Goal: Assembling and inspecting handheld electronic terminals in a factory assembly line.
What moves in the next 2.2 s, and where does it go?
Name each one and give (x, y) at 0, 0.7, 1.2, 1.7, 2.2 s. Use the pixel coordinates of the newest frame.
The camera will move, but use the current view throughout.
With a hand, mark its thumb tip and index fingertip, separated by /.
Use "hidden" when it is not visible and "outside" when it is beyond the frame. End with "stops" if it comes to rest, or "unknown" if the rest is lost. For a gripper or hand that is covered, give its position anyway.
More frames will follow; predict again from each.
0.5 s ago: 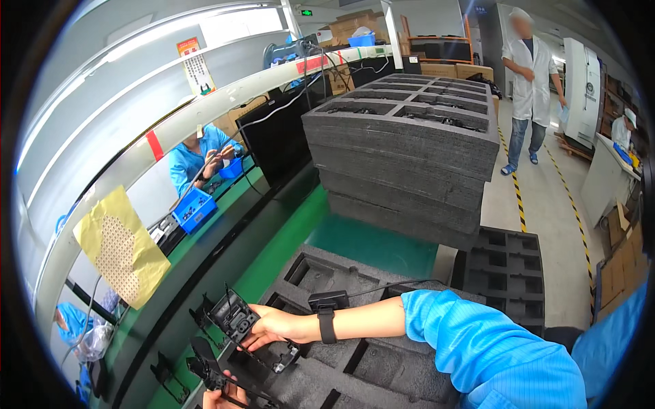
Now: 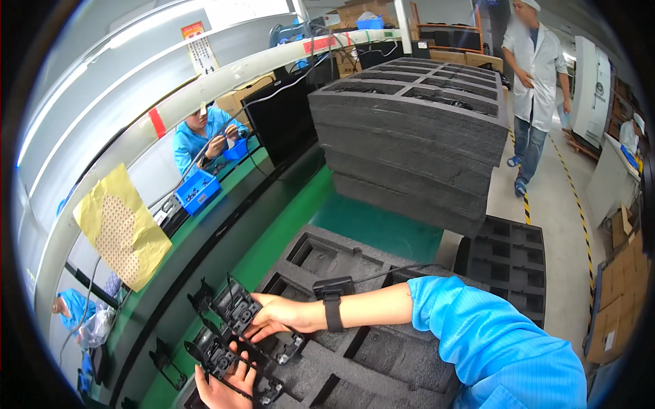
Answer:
left hand: (195, 365)/(222, 344) (198, 363)/(223, 340) (199, 361)/(222, 338) (196, 362)/(222, 337) (211, 367)/(219, 343)
right hand: (248, 321)/(232, 304) (249, 315)/(234, 303) (250, 286)/(236, 305) (255, 286)/(245, 298) (243, 321)/(239, 311)

